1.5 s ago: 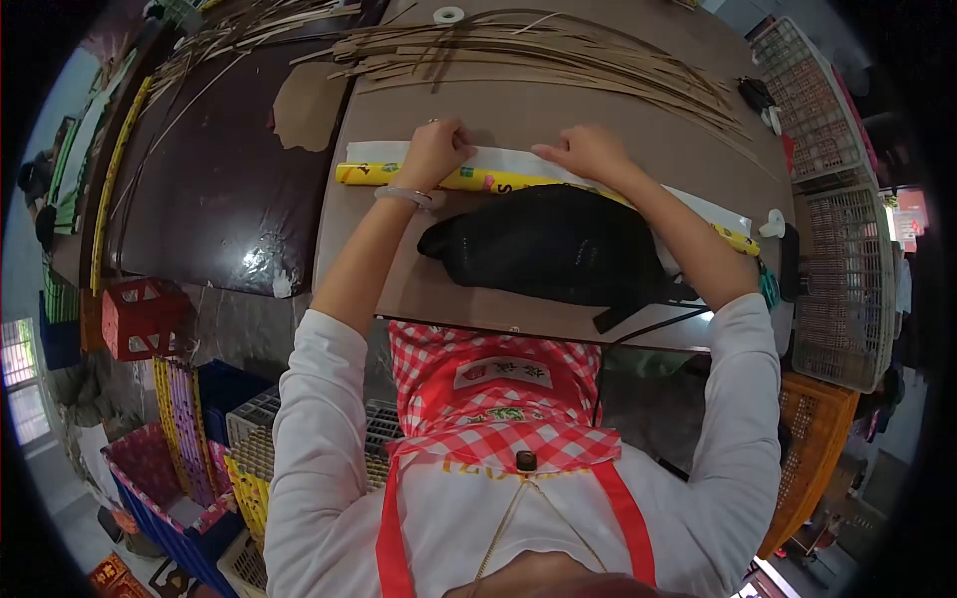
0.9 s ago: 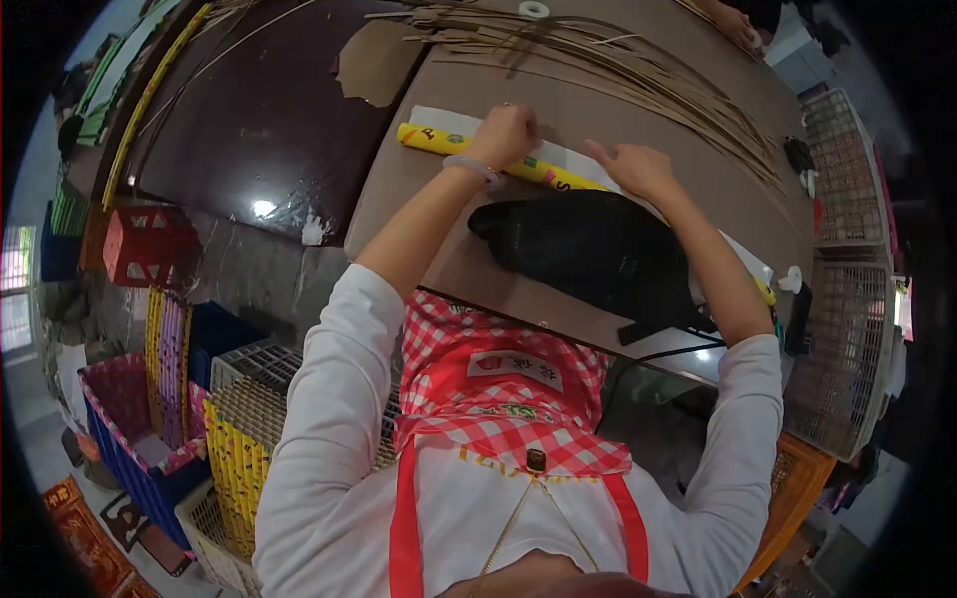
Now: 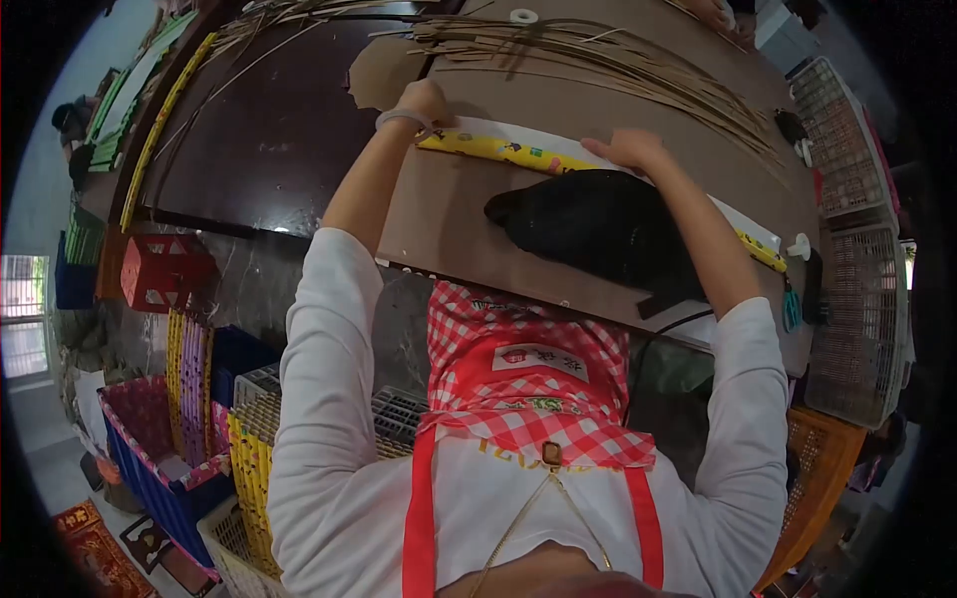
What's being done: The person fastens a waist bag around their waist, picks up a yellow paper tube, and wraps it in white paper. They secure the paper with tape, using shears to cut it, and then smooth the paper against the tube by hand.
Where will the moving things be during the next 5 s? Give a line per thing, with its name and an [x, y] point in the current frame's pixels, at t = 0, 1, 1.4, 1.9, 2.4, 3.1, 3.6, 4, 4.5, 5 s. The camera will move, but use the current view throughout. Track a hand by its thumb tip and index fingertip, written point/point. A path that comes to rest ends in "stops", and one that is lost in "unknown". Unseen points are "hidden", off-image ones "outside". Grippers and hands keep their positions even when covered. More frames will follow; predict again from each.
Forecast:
yellow patterned paper tube with white flap: [595, 167] [559, 164] [556, 162] [550, 161] [555, 164] [553, 163] [556, 161] [557, 162] [564, 164] [557, 161]
white tape backing strip: hidden hidden hidden hidden hidden hidden [453, 118] [555, 126] [569, 126] [569, 126]
left hand: [453, 123]/[436, 116] [422, 126]/[421, 120] stops
right hand: [581, 144]/[619, 150] [431, 114]/[429, 108] [432, 118]/[433, 112] [430, 116]/[436, 111] [429, 116]/[435, 113] [428, 120]/[438, 118] [457, 111]/[464, 111] [590, 120]/[596, 125] [582, 73]/[590, 70] [420, 108]/[429, 112]

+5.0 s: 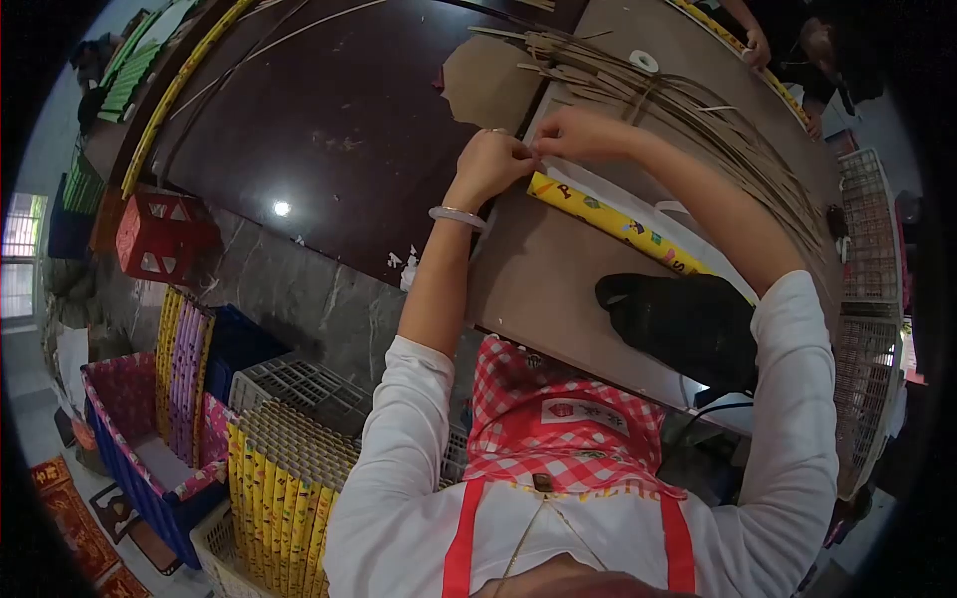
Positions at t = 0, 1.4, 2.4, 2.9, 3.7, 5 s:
yellow patterned paper tube with white flap: [673, 254] [677, 259] [762, 301] [756, 306] [720, 277] [740, 287]
white tape backing strip: [670, 205] [670, 205] [670, 205] [670, 205] [674, 206] [769, 298]
left hand: [536, 164]/[528, 158] [537, 168]/[527, 163] [611, 225]/[627, 198] [603, 234]/[623, 210] [631, 201]/[622, 186] [625, 201]/[617, 188]
right hand: [540, 148]/[544, 151] [543, 132]/[544, 145] [788, 359]/[794, 346] [776, 348]/[783, 333] [709, 221]/[706, 201] [823, 361]/[823, 356]

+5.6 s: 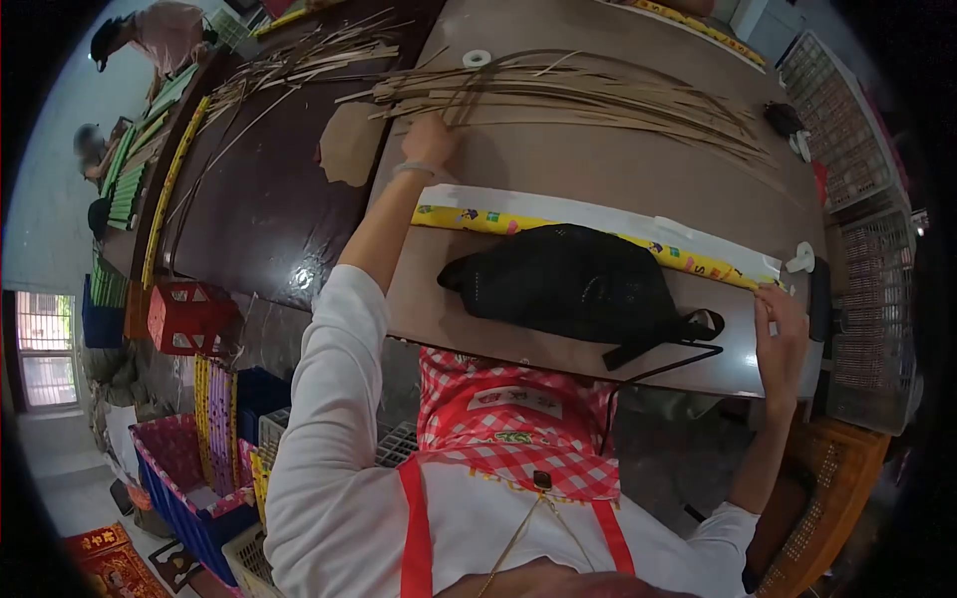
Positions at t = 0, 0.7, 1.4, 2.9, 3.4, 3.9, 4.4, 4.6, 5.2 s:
yellow patterned paper tube with white flap: [601, 230] [567, 227] stops
long thin bamboo strip: [598, 127] [577, 173] [578, 200] [537, 199] [541, 197] [542, 198] [569, 202] stops
left hand: [456, 130]/[445, 130] [430, 192]/[438, 199] [431, 203]/[436, 193] [387, 192]/[375, 187] stops
right hand: [762, 304]/[763, 292] [519, 176]/[502, 150] [607, 204]/[605, 199] [605, 213]/[599, 209] [604, 214]/[596, 209] [613, 212]/[606, 207] [668, 223]/[660, 221] [668, 221]/[663, 225] [668, 209]/[657, 206]

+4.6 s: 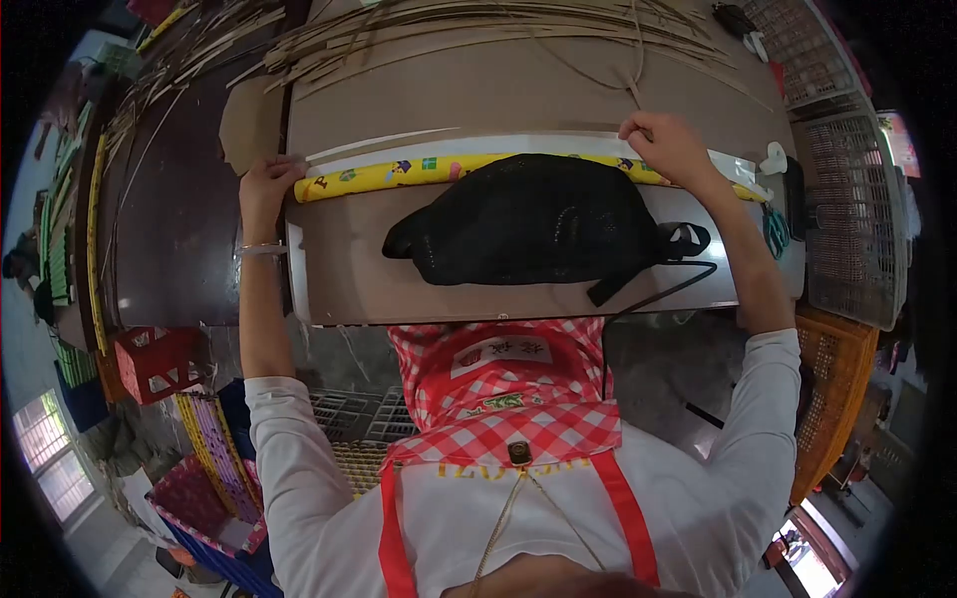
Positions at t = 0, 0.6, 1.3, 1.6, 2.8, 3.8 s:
right hand: [635, 134]/[628, 138] [632, 121]/[618, 118] [637, 130]/[637, 135] [630, 123]/[642, 138] [621, 137]/[629, 139] [618, 138]/[630, 142]

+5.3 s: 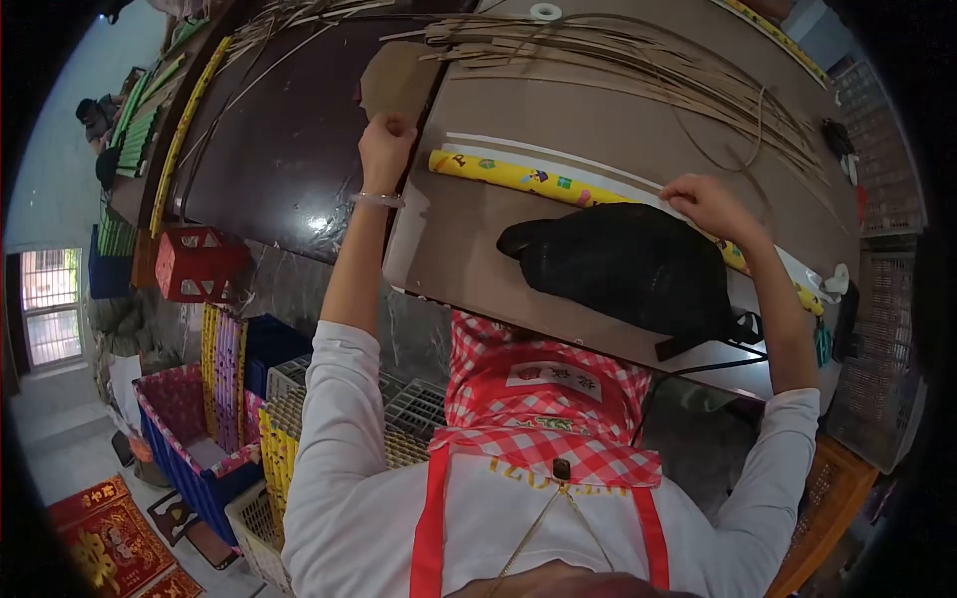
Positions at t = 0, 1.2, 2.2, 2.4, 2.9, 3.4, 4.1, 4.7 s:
white tape backing strip: hidden hidden [758, 442] [722, 391] hidden hidden hidden hidden
long thin bamboo strip: [625, 176] [697, 207] [685, 201] stops
left hand: [421, 130]/[408, 122] [658, 193]/[646, 181] stops
right hand: [674, 203]/[667, 198] [760, 254]/[761, 248] [741, 413]/[739, 402] [713, 327]/[723, 325] [682, 400]/[689, 397] [783, 404]/[785, 398] [756, 247]/[766, 248] [791, 263]/[794, 272]

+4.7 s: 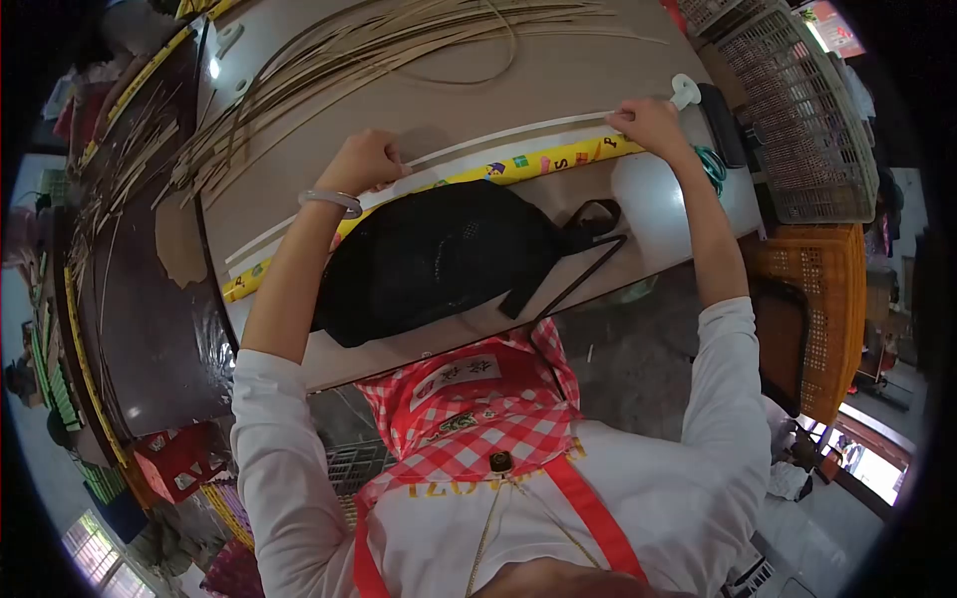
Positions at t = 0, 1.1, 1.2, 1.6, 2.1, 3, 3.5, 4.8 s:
long thin bamboo strip: [444, 151] [438, 152] [440, 152] [443, 152] [469, 143] stops
left hand: [407, 171]/[389, 171] [404, 170]/[390, 165] [404, 170]/[390, 161] [407, 167]/[392, 146] [469, 154]/[478, 145] [534, 138]/[550, 135] stops
right hand: [608, 118]/[621, 123] [605, 120]/[614, 119] [604, 120]/[614, 118] [603, 120]/[618, 119] [603, 121]/[618, 117] [612, 120]/[620, 119] [647, 114]/[644, 117] [660, 113]/[662, 112]

